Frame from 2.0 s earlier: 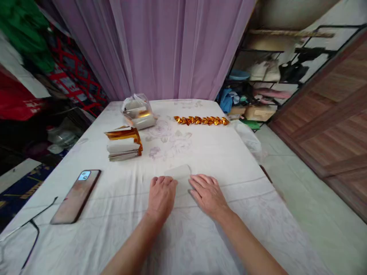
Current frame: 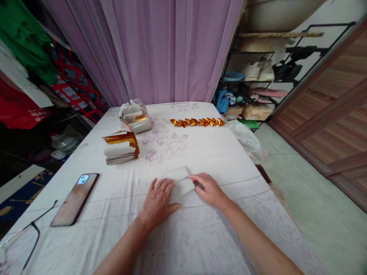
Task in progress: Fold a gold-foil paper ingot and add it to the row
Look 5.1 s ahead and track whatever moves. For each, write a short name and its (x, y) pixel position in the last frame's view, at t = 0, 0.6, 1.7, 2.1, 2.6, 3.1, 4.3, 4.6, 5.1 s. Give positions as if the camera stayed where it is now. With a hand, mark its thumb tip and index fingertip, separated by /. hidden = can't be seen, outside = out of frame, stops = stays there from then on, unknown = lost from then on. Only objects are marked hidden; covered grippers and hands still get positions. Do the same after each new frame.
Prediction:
left hand: (178, 203)/(175, 187) (173, 196)/(178, 188) (169, 196)/(175, 188) (170, 193)/(175, 188) (168, 186)/(168, 188) (166, 184)/(167, 183) (177, 180)/(175, 175) (176, 182)/(175, 183) (174, 186)/(174, 184)
right hand: (198, 186)/(187, 179) (191, 188)/(185, 178) (191, 187)/(183, 180) (188, 186)/(185, 184) (186, 178)/(189, 182) (186, 176)/(190, 180) (185, 177)/(186, 173) stops

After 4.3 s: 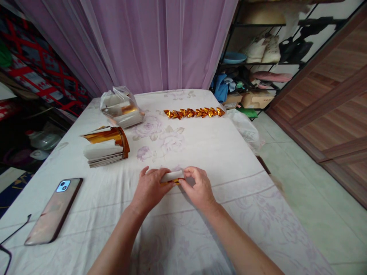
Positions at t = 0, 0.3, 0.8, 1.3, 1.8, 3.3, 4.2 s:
left hand: (173, 181)/(171, 175) (172, 185)/(171, 185) (170, 189)/(170, 186) (173, 187)/(170, 191) (175, 180)/(168, 185) (178, 205)/(178, 187) (186, 211)/(180, 191)
right hand: (182, 177)/(183, 173) (180, 180)/(178, 176) (179, 182)/(178, 185) (181, 179)/(179, 183) (185, 176)/(184, 173) (181, 181)/(179, 176) (182, 181)/(180, 176)

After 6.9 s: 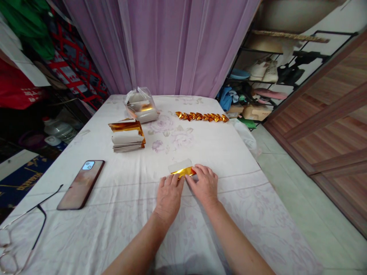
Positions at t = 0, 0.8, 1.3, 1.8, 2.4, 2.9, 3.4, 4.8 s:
left hand: (177, 185)/(184, 176) (179, 182)/(181, 175) (180, 182)/(182, 180) (179, 180)/(181, 178) (178, 181)/(181, 176) (178, 180)/(182, 176) (171, 182)/(175, 176) (172, 183)/(177, 176)
right hand: (189, 174)/(191, 169) (189, 175)/(191, 169) (187, 176)/(191, 170) (189, 175)/(191, 169) (197, 168)/(194, 167) (185, 186)/(181, 174) (185, 188)/(184, 172) (194, 182)/(190, 177)

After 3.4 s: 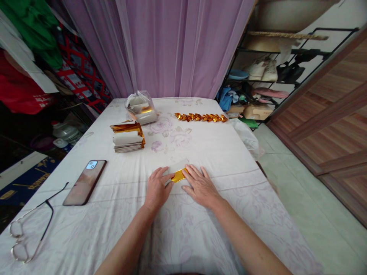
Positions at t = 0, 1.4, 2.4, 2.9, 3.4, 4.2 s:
right hand: (182, 187)/(182, 171) (191, 181)/(188, 176) (181, 179)/(177, 179) (181, 180)/(180, 183) (182, 178)/(182, 182) (182, 178)/(184, 182)

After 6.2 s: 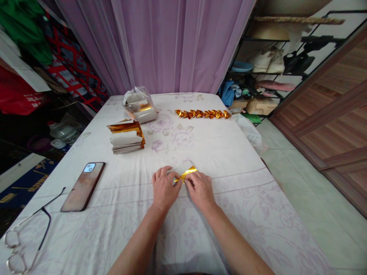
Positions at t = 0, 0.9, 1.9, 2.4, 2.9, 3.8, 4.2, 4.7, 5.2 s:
left hand: (179, 179)/(179, 179) (171, 179)/(178, 178) (176, 180)/(179, 175) (183, 188)/(186, 180) (184, 182)/(182, 179) (185, 182)/(181, 182) (182, 181)/(181, 180) (187, 182)/(181, 181) (187, 181)/(181, 181)
right hand: (187, 179)/(186, 181) (189, 180)/(187, 181) (190, 180)/(187, 181) (203, 179)/(193, 174) (197, 182)/(191, 179) (190, 188)/(188, 188) (194, 182)/(193, 185) (194, 181)/(195, 183) (195, 179)/(195, 182)

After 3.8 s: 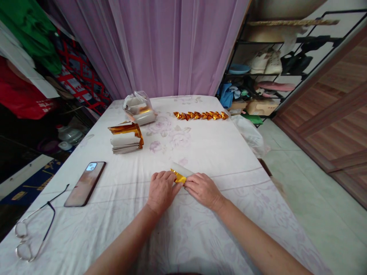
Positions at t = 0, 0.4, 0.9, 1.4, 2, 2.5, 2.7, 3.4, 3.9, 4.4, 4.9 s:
right hand: (185, 187)/(183, 187) (189, 182)/(188, 184) (190, 180)/(190, 182) (190, 178)/(190, 181) (191, 177)/(191, 180) (191, 178)/(191, 179) (191, 178)/(190, 180) (193, 177)/(190, 179) (185, 183)/(181, 177) (186, 186)/(183, 176) (191, 190)/(187, 179)

